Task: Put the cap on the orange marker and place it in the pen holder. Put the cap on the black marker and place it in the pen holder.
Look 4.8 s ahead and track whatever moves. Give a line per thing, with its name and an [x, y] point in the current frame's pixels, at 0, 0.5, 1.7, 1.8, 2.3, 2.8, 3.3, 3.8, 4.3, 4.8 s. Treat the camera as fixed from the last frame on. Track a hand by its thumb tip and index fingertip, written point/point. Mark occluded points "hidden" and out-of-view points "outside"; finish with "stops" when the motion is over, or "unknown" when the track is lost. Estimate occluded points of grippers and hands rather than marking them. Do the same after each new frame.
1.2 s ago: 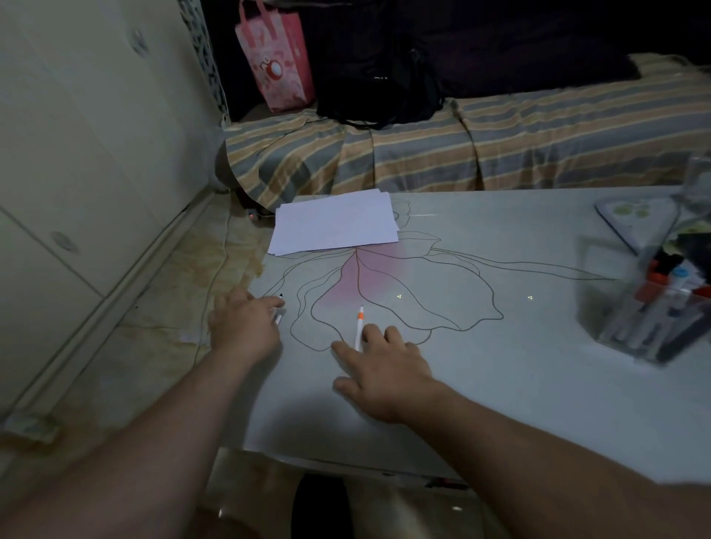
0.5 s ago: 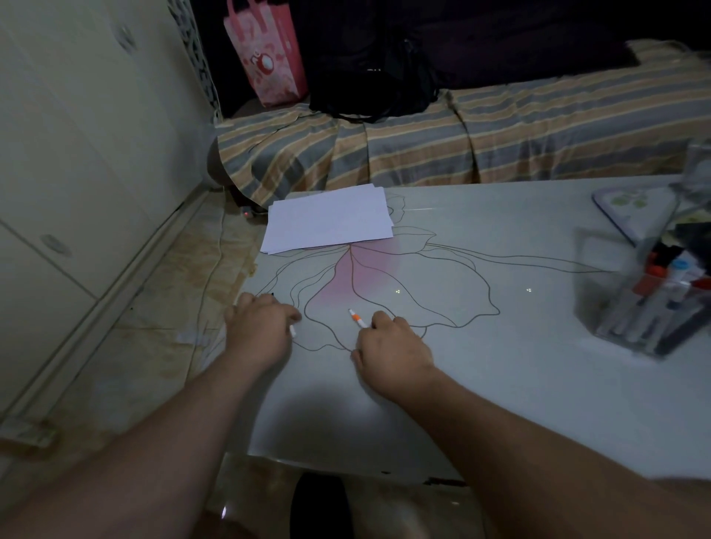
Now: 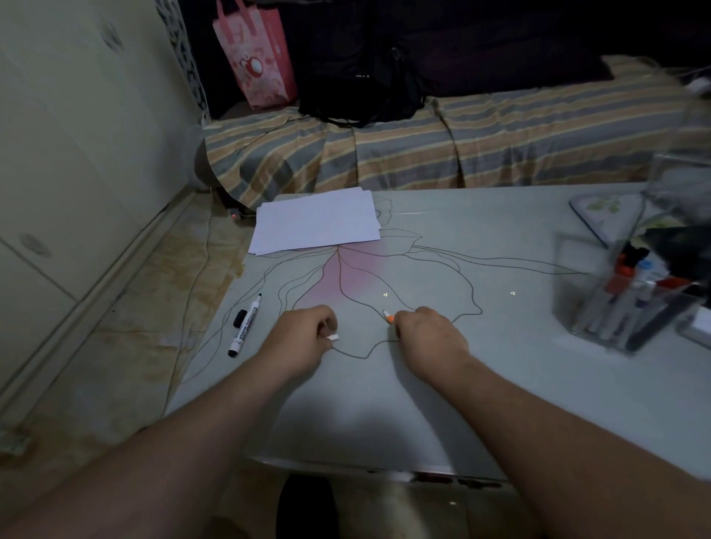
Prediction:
white marker with orange band: [393, 320] [415, 324] [427, 292] [427, 292] [444, 290] outside outside hidden hidden hidden
small white marker cap: [332, 337] [371, 319] [391, 292] [392, 292] [410, 282] hidden hidden hidden hidden hidden
black marker with white barrel: [244, 326] [244, 326] [244, 326] [244, 326] [244, 326] [244, 326] [244, 326] [244, 326] [257, 305] [362, 327]
black marker cap: [239, 318] [239, 318] [239, 318] [239, 318] [239, 318] [239, 318] [239, 318] [239, 318] [285, 323] [334, 329]
left hand: [334, 342]/[335, 332] [361, 330]/[371, 325] [395, 295]/[397, 290] [396, 295]/[399, 288] [420, 285]/[424, 280] [588, 295]/[593, 283] [599, 345]/[613, 337] [563, 333]/[580, 326] [264, 307]/[268, 298] [354, 339]/[364, 330]
right hand: [411, 328]/[406, 326] [410, 321]/[419, 328] [436, 298]/[446, 294] [437, 300]/[446, 296] [445, 295]/[447, 291] outside outside [636, 295]/[605, 282] [430, 329]/[418, 305] [408, 357]/[390, 339]

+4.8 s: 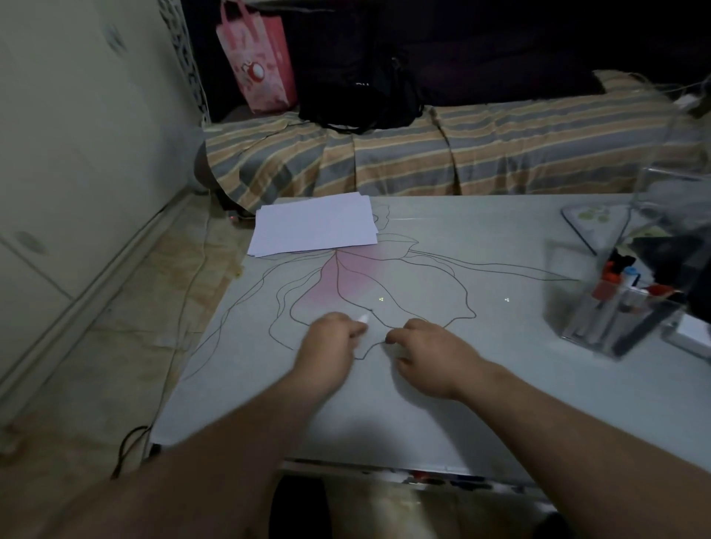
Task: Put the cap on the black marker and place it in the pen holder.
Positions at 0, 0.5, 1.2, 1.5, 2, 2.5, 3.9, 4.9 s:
black marker with white barrel: [359, 328] [401, 335] [456, 284] [448, 287] [459, 276] [456, 284] [520, 283] [677, 296]
black marker cap: [334, 331] [384, 337] [382, 284] [394, 288] [399, 281] [388, 279] [522, 243] [690, 268]
left hand: [351, 340]/[361, 331] [383, 346]/[392, 332] [383, 299]/[382, 281] [398, 303]/[397, 284] [399, 290]/[406, 264] [379, 271]/[397, 280] [503, 261]/[515, 239] [584, 313]/[602, 299]
right hand: [403, 358]/[386, 341] [401, 355]/[400, 357] [459, 284]/[457, 287] [448, 291]/[446, 286] [458, 278]/[455, 276] [456, 283]/[453, 282] [502, 277]/[505, 239] [665, 283]/[685, 267]

